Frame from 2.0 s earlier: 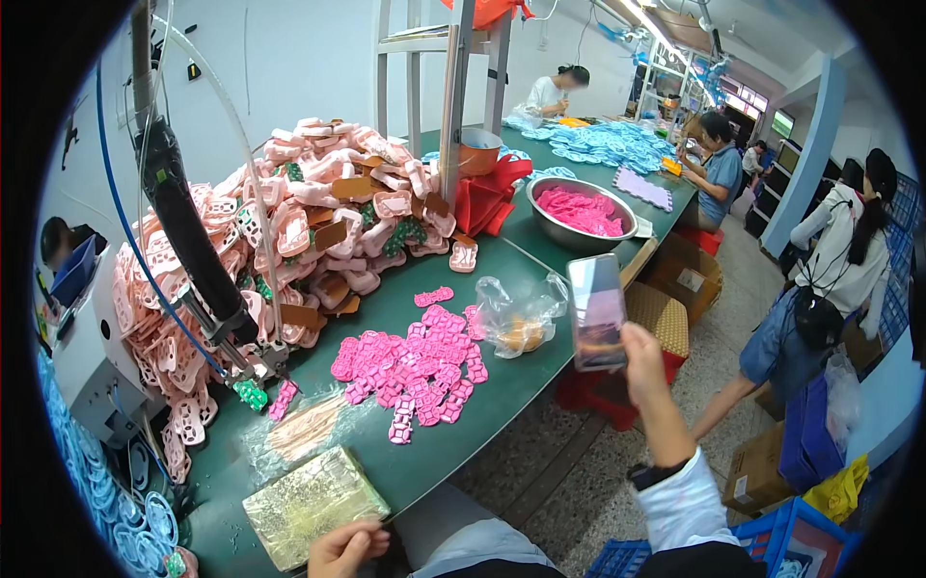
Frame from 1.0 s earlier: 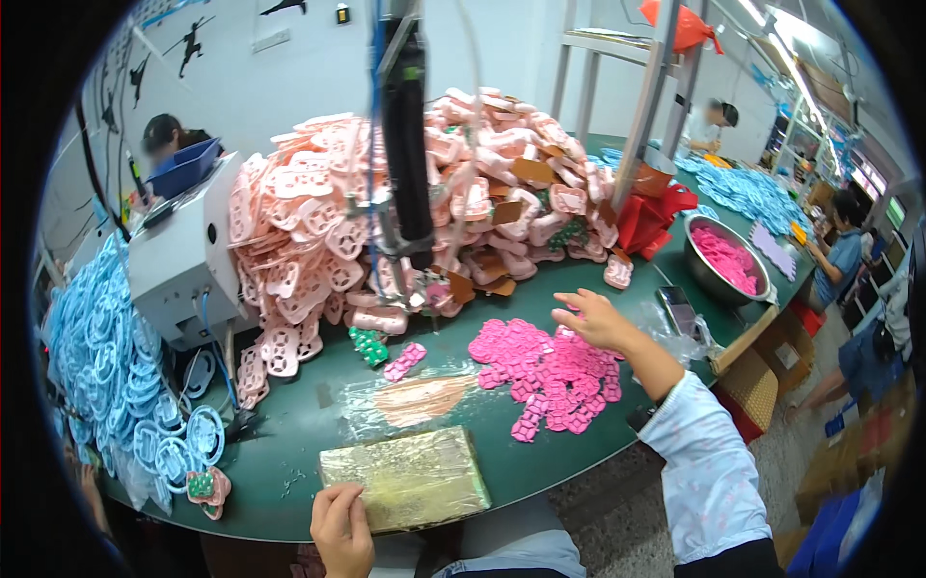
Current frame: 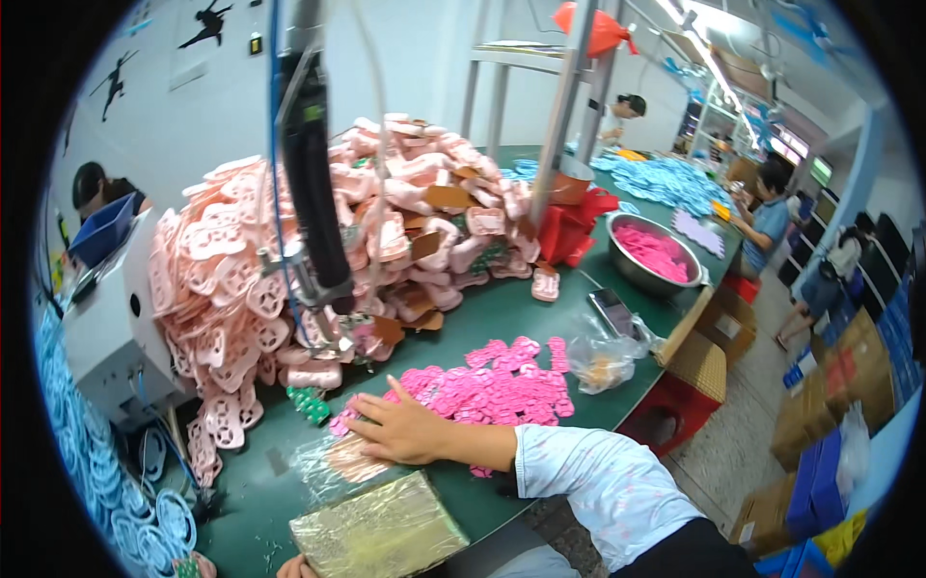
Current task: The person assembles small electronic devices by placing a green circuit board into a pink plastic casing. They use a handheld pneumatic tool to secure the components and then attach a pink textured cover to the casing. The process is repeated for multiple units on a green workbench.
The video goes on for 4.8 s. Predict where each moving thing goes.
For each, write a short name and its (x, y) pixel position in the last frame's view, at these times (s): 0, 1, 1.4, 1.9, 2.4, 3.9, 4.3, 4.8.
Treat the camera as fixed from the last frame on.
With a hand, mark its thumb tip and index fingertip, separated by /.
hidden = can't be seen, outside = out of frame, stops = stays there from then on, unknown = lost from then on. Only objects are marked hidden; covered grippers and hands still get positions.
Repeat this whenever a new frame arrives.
steel bowl: (653, 256) (653, 256) (652, 259) (673, 249) (568, 258) (542, 259) (551, 244) (628, 215)
batch of hot pink keypads: (653, 251) (653, 251) (649, 259) (671, 253) (564, 273) (494, 319) (486, 333) (489, 346)
left hand: (305, 567)/(303, 558) (297, 570)/(294, 560) (293, 576)/(290, 564) (298, 570)/(295, 557) (305, 571)/(300, 559) (568, 478)/(565, 442) (561, 477)/(556, 435) (552, 493)/(555, 446)
right hand: (372, 449)/(355, 416) (684, 281)/(674, 295) (661, 289)/(652, 289) (692, 307)/(687, 300) (624, 314)/(615, 306) (573, 351)/(609, 322) (591, 324)/(625, 295) (650, 306)/(653, 299)

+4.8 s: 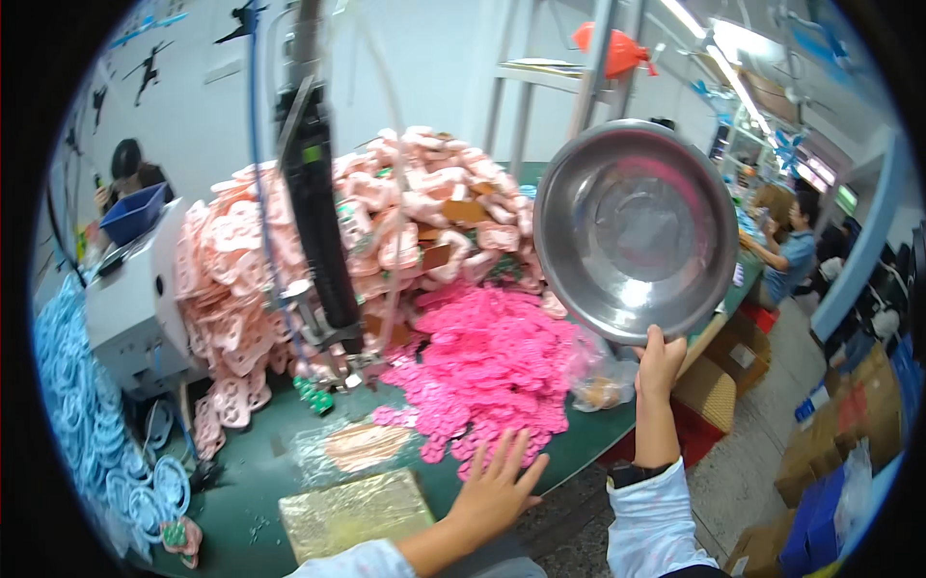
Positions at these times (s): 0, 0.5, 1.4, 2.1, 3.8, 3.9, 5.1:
steel bowl: (635, 233) (680, 298) stops
batch of hot pink keypads: (489, 354) (489, 354) (473, 366) (488, 394) stops
bunch of pale pink casings with boards: (441, 195) (441, 195) (441, 195) (441, 193) (411, 172) (408, 173) (438, 230)
left hand: (537, 503)/(545, 457) (465, 509)/(471, 470) (364, 525)/(354, 504) (359, 533)/(350, 516) (364, 550)/(356, 529) (363, 550)/(354, 529) (308, 555)/(288, 517)
right hand: (653, 325)/(658, 318) (691, 327)/(690, 322) (479, 327)/(475, 317) (489, 228)/(504, 185) (437, 188)/(424, 155) (439, 197)/(424, 163) (601, 424)/(546, 349)

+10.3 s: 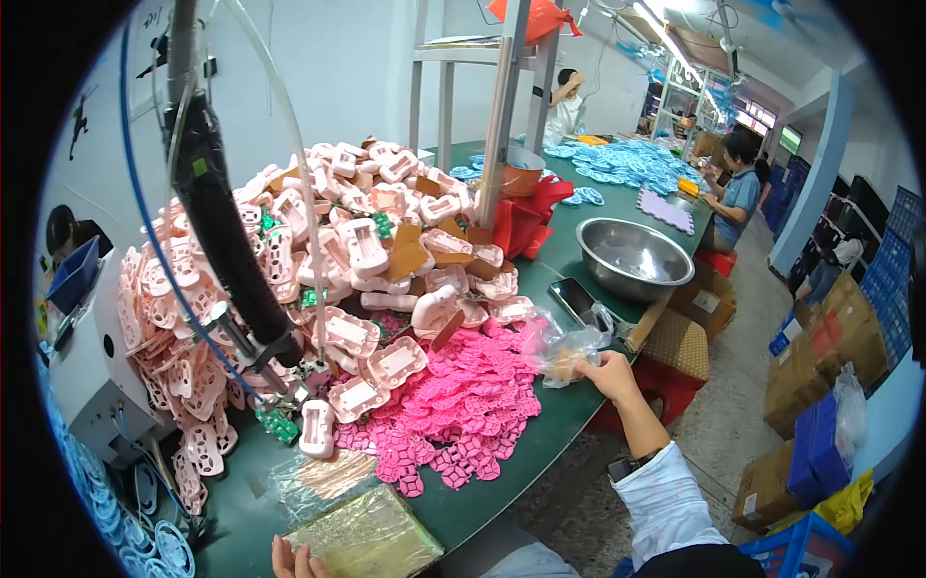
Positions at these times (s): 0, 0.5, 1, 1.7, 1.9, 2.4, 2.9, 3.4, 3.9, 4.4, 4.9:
clear plastic bag with a snack: (569, 348) (600, 330) (434, 532) (406, 565) outside outside outside outside outside outside outside
left hand: (313, 562)/(302, 546) (314, 563)/(306, 549) (406, 569)/(371, 531) outside/(379, 558) outside/(382, 553) outside/(428, 577) outside/(348, 539) outside outside outside outside
right hand: (578, 368)/(590, 364) (603, 350)/(603, 341) (450, 533)/(435, 494) (433, 555)/(407, 527) (433, 555)/(401, 532) outside (380, 530)/(364, 521) (388, 552)/(396, 562) (386, 526)/(389, 545) outside outside

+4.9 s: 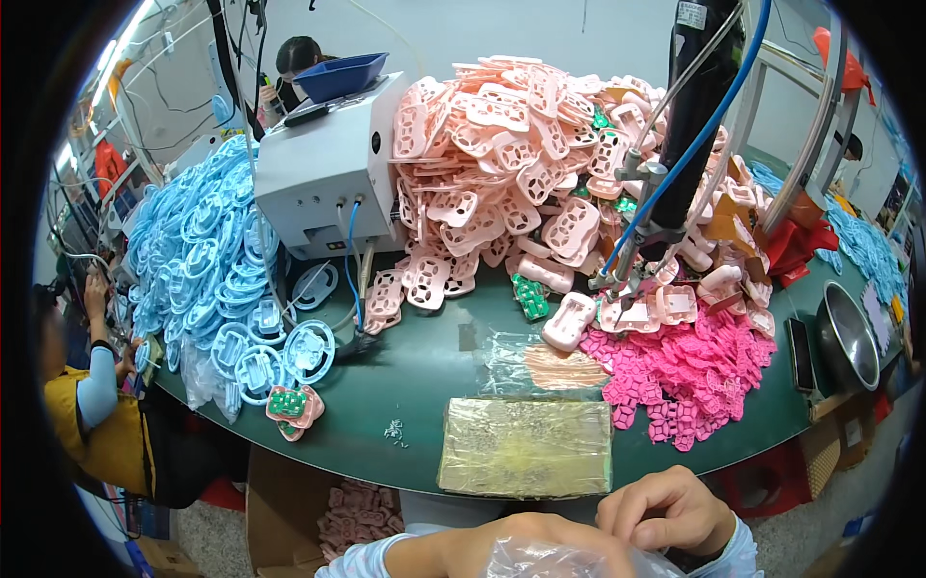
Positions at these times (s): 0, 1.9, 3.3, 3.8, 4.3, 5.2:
clear plastic bag with a snack: (564, 561) (749, 560) (790, 399) stops
pale pink plastic casing: (569, 321) (569, 321) (569, 321) (569, 321) (569, 321) (552, 351)
left hand: outside outside (486, 454)/(497, 444) unknown
right hand: (638, 540)/(620, 547) outside (818, 404)/(833, 385) outside (688, 503)/(675, 490) (590, 383)/(585, 323)

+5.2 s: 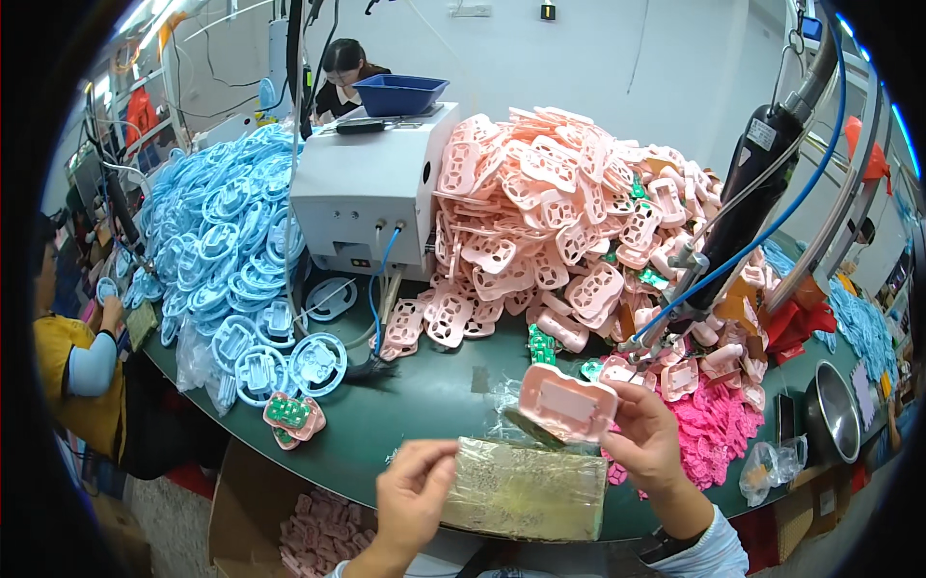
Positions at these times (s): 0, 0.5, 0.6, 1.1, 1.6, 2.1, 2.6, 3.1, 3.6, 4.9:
pale pink plastic casing: (567, 405) (550, 479) (537, 473) (549, 484) (556, 490) (519, 470) (535, 506) (528, 513) (525, 503) (525, 506)
green circuit board: (532, 428) hidden hidden hidden hidden (569, 497) (572, 483) (528, 496) (522, 544) (544, 536)
left hand: (450, 465)/(457, 448) (551, 503)/(552, 484) (544, 495)/(541, 477) (549, 503)/(539, 488) (552, 501)/(537, 503) (531, 486)/(514, 463) (532, 495)/(529, 467) (508, 507)/(509, 494) (495, 535)/(514, 529) (506, 536)/(523, 521)
right hand: (599, 438)/(602, 384) (575, 480)/(550, 441) (551, 516)/(539, 448) (555, 494)/(540, 469) (547, 501)/(542, 476) (545, 515)/(549, 467) (585, 488)/(590, 470) (553, 524)/(553, 509) (553, 524)/(556, 514) (556, 521)/(553, 505)

